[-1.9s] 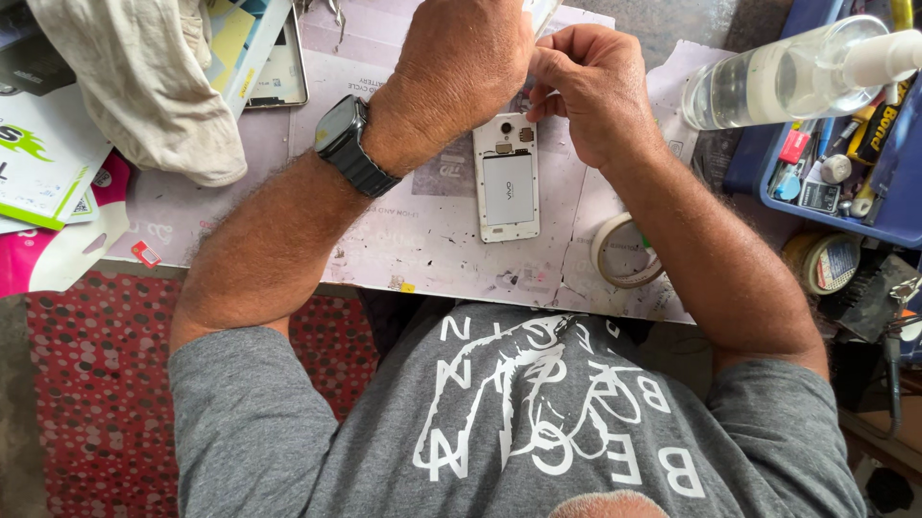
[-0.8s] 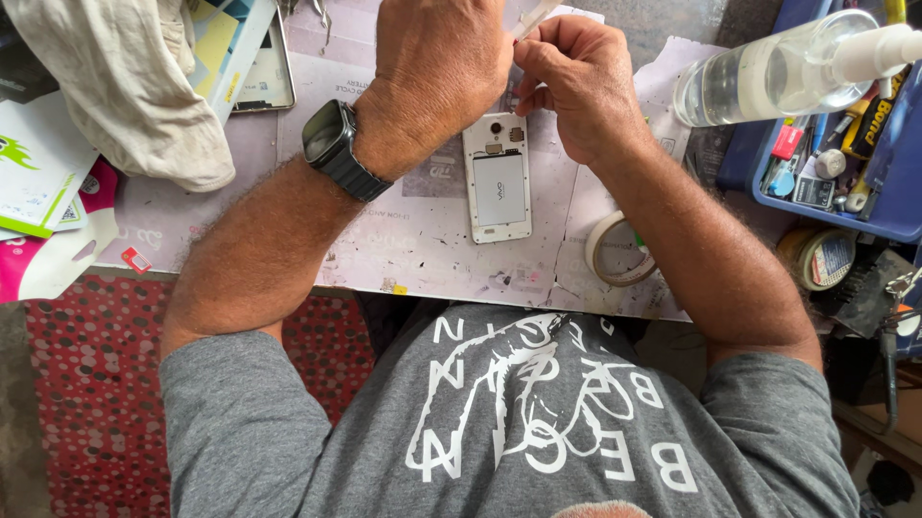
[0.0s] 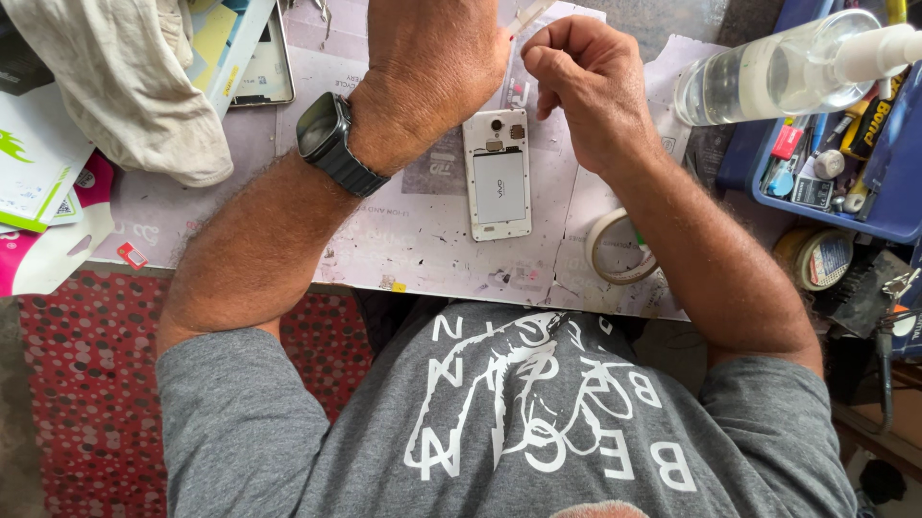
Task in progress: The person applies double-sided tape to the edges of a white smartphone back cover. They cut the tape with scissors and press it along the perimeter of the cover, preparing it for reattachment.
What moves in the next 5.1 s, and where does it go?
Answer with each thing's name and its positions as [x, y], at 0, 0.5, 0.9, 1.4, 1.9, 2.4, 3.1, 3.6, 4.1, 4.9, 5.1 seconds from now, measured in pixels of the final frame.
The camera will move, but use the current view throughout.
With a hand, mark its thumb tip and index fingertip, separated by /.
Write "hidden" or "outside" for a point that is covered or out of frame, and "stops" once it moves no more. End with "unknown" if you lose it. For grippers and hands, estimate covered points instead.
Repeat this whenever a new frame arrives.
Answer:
left hand: [505, 29]/[485, 12] [501, 20]/[489, 8] [492, 18]/[481, 6] [491, 17]/[482, 10] [496, 24]/[485, 11] [503, 28]/[489, 15] [504, 32]/[493, 10] [493, 18]/[488, 2] [492, 21]/outside [478, 21]/outside [484, 26]/outside
right hand: [531, 49]/[528, 58] [525, 37]/[523, 45] [521, 38]/[521, 44] [528, 36]/[529, 39] [528, 11]/[533, 18] [525, 25]/[530, 30] [538, 23]/[539, 27] [528, 28]/[524, 34] [531, 23]/[528, 28] [520, 27]/[513, 31] [516, 31]/[510, 39]

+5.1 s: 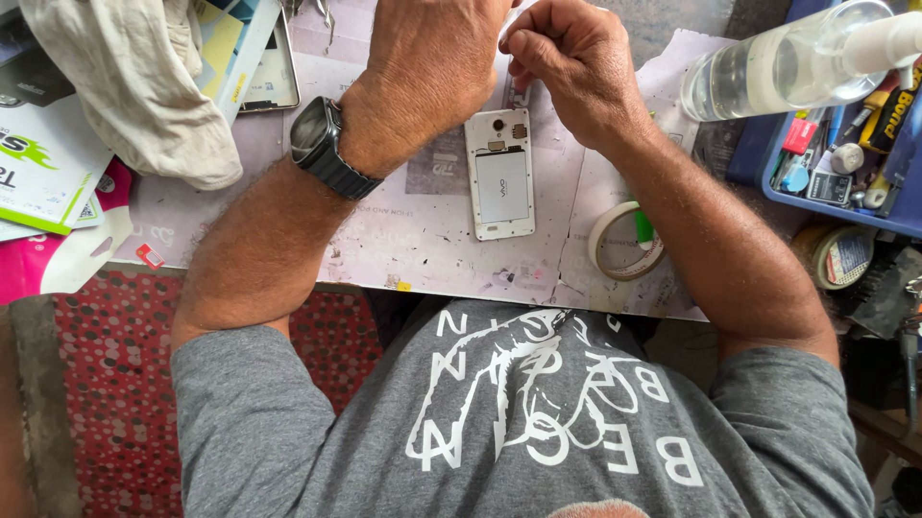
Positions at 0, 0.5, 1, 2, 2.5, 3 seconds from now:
white smartphone back cover: [514, 13] [510, 17] [507, 12] [517, 2] outside outside
left hand: [483, 30]/outside [483, 26]/[489, 12] [492, 13]/outside [493, 23]/[485, 26] [485, 1]/[481, 10] [501, 5]/[493, 17]
right hand: [514, 33]/[509, 41] [510, 32]/[503, 43] [515, 27]/[502, 41] [517, 41]/[508, 37] [524, 39]/[525, 21] [510, 28]/[515, 27]

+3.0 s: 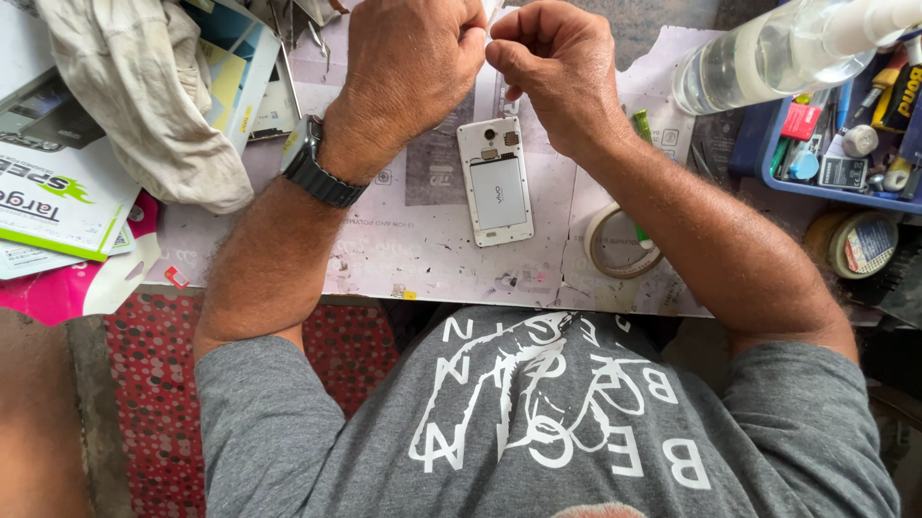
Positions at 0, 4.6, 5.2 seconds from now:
white smartphone back cover: [491, 11] [679, 87] [679, 87]
roll of white double-sided tape: [624, 240] [638, 166] [614, 133]
left hand: [478, 24]/[473, 35] [575, 131]/[552, 91] [558, 139]/[558, 114]
right hand: [489, 44]/[495, 42] [691, 165]/[705, 177] [629, 157]/[657, 115]

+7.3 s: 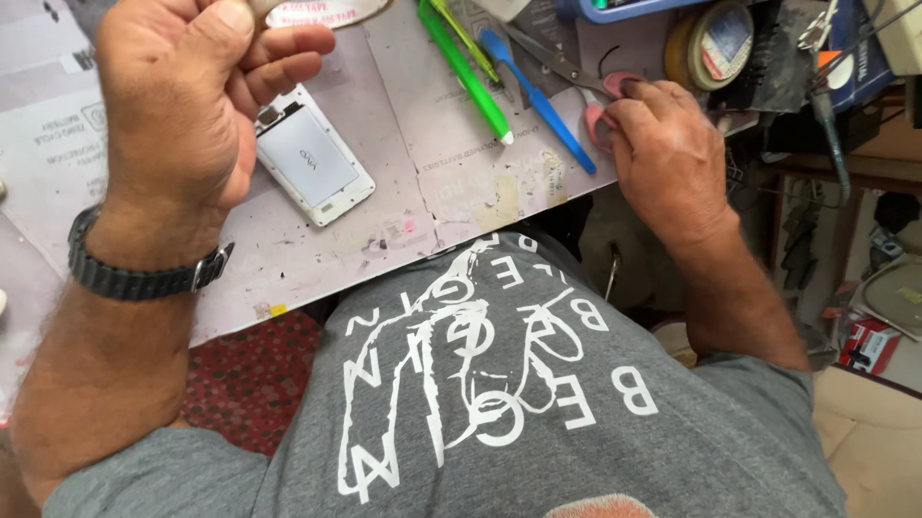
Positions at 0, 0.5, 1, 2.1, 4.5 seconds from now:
roll of white double-sided tape: [320, 6] [230, 0] outside [364, 21] [364, 13]
pink-handled scissors: [579, 81] [644, 101] [379, 124] [378, 125] [486, 130]
left hand: outside/[263, 20] outside outside [315, 38]/[342, 35] unknown
right hand: [612, 129]/[618, 113] [650, 147]/[685, 81] [439, 166]/[402, 143] [415, 149]/[389, 131] [527, 79]/[531, 71]

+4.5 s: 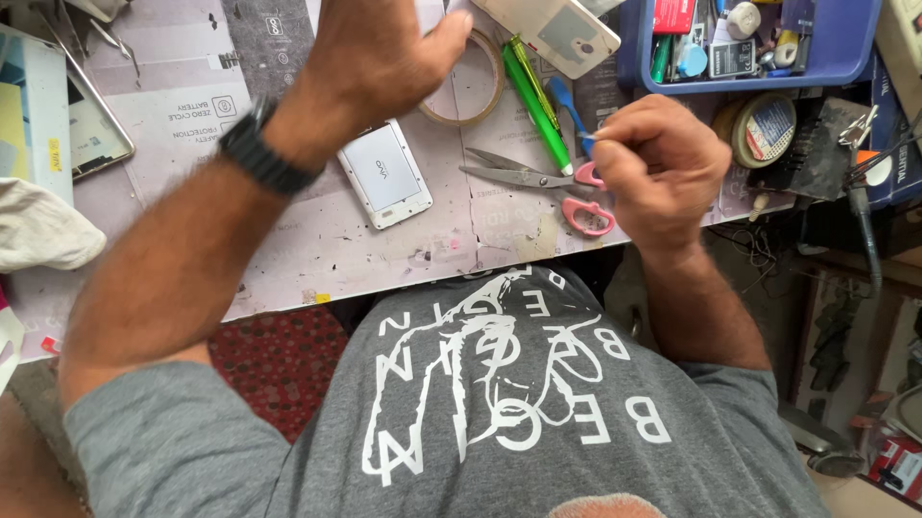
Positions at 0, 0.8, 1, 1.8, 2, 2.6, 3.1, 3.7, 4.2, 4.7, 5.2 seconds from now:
white smartphone back cover: [552, 27] [538, 10] [535, 7] [380, 101] [390, 116] [352, 60] [376, 77] [388, 86] [389, 92] [396, 100] [403, 107]
right hand: [597, 138]/[602, 132] [631, 146]/[645, 114] [611, 110]/[658, 61] [444, 21]/[446, 16] [440, 31]/[437, 13] [471, 10]/[469, 8] [423, 35]/[422, 57] [420, 46]/[416, 61] [417, 52]/[417, 67] [418, 59]/[421, 70] [415, 63]/outside

